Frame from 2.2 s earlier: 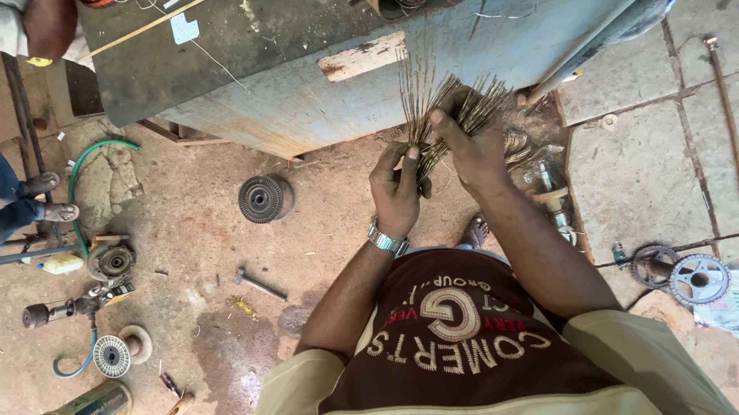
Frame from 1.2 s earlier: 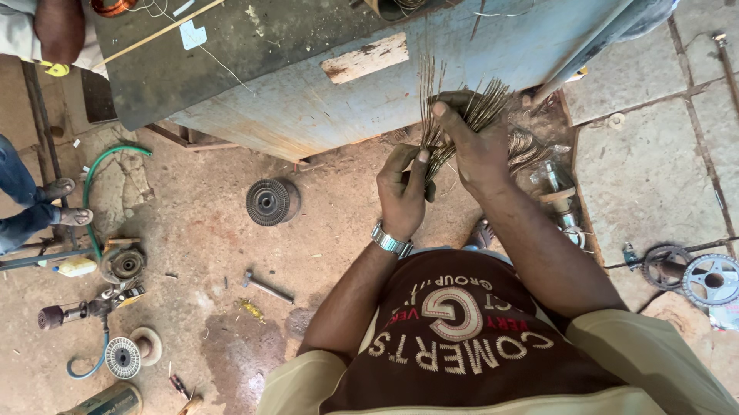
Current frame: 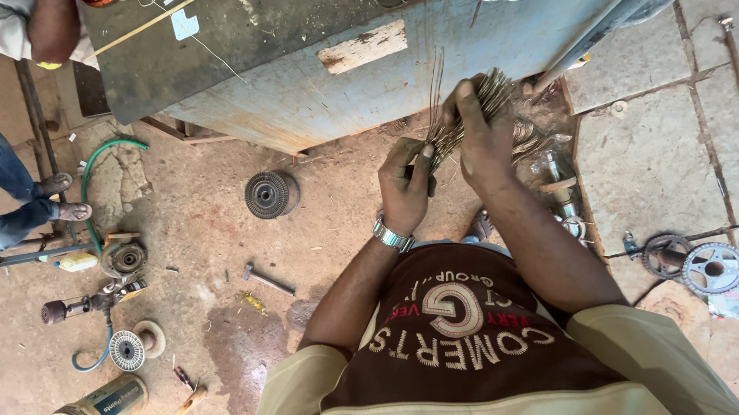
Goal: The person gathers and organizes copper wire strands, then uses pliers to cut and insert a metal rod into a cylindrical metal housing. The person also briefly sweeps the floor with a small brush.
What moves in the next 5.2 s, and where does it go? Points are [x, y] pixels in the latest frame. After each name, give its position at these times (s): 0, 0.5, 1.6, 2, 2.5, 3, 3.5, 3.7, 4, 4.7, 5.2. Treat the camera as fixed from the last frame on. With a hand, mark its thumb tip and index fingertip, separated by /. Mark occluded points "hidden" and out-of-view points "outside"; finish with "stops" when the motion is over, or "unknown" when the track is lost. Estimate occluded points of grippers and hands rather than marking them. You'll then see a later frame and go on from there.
bundle of copper wire strands: [462, 122] [460, 123] [412, 91] [424, 139] [526, 167] [580, 123] hidden hidden hidden hidden hidden
left hand: [431, 148]/[434, 150] [430, 146]/[437, 139] [409, 124]/[403, 154] [407, 144]/[407, 144] [383, 138]/[386, 114] [399, 159]/[390, 134] [411, 150]/[394, 128] [406, 126]/[388, 104] [372, 59]/[357, 40] outside outside
right hand: [460, 88]/[457, 100] [468, 88]/[461, 108] [473, 153]/[469, 161] [412, 139]/[412, 95] [600, 122]/[615, 115] [594, 119]/[617, 122] [564, 196]/[563, 199] [547, 126]/[543, 130] [467, 79]/[464, 78] outside [432, 37]/[436, 11]

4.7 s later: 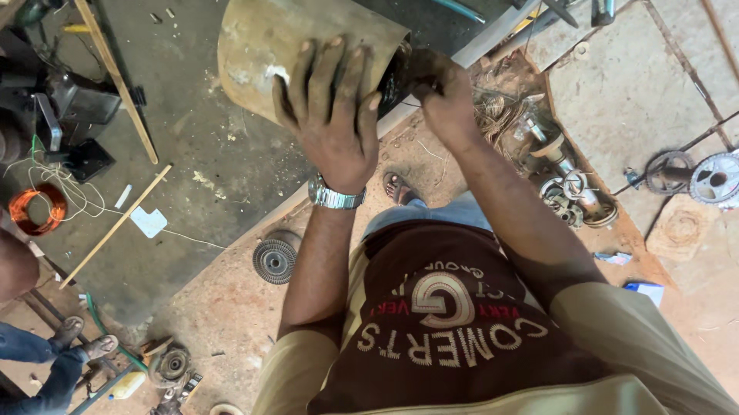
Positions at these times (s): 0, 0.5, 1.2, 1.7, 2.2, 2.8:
cylindrical metal motor housing: [312, 60] [317, 62] [328, 81] [329, 88] [316, 83] [326, 94]
left hand: [374, 90]/[359, 52] [378, 88]/[367, 54] [392, 78]/[364, 36] [388, 81]/[359, 47] [371, 104]/[338, 55] [374, 94]/[314, 39]
right hand: [415, 90]/[406, 71] [405, 132]/[398, 104] [407, 138]/[395, 97] [410, 135]/[399, 117] [398, 155]/[391, 120] [440, 139]/[434, 119]

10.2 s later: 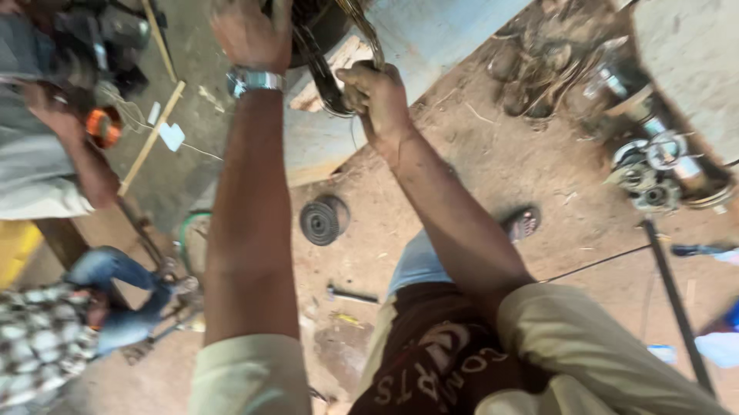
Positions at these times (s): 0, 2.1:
bundle of copper wire strands: [335, 75] [350, 74]
right hand: [344, 76]/[362, 91] [364, 41]/[354, 55]

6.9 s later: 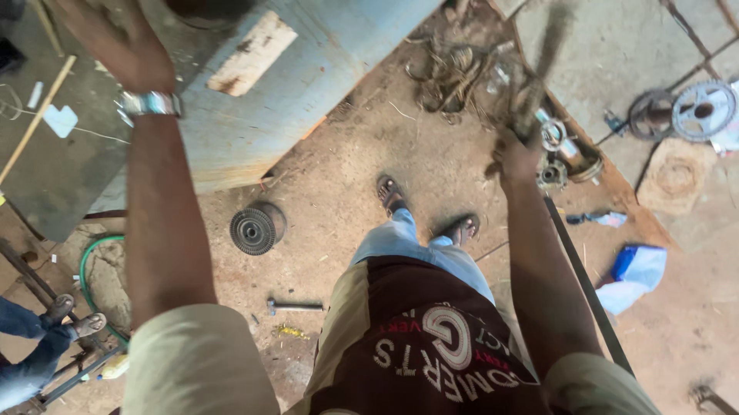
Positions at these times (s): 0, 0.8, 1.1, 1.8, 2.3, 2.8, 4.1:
bundle of copper wire strands: [533, 92] [549, 98] [557, 100] [482, 118] [460, 128] [501, 110] [445, 125]
right hand: [495, 118]/[511, 109] [520, 108]/[527, 106] [534, 110]/[538, 110] [585, 84]/[550, 114] [507, 110]/[497, 141] [570, 94]/[546, 113] [508, 83]/[501, 80]

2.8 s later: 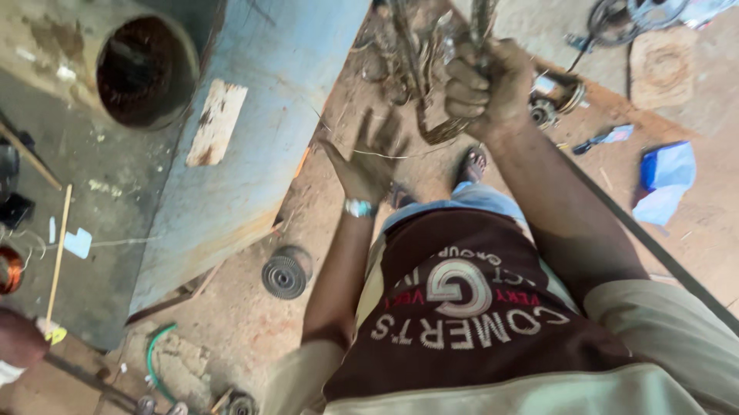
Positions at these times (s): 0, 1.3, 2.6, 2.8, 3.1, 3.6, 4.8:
bundle of copper wire strands: [439, 81] [400, 114] [348, 99] [323, 104] [322, 110] [384, 116] [366, 121]
left hand: [310, 137]/[365, 102] [369, 111]/[372, 126] [365, 110]/[380, 121] [335, 116]/[356, 129] [330, 123]/[349, 139] [370, 142]/[380, 167] [371, 178]/[368, 195]
right hand: [492, 42]/[480, 66] [442, 53]/[436, 53] [412, 111]/[406, 113] [440, 91]/[434, 88] [441, 98]/[431, 93] [413, 92]/[389, 107] [471, 25]/[460, 35]

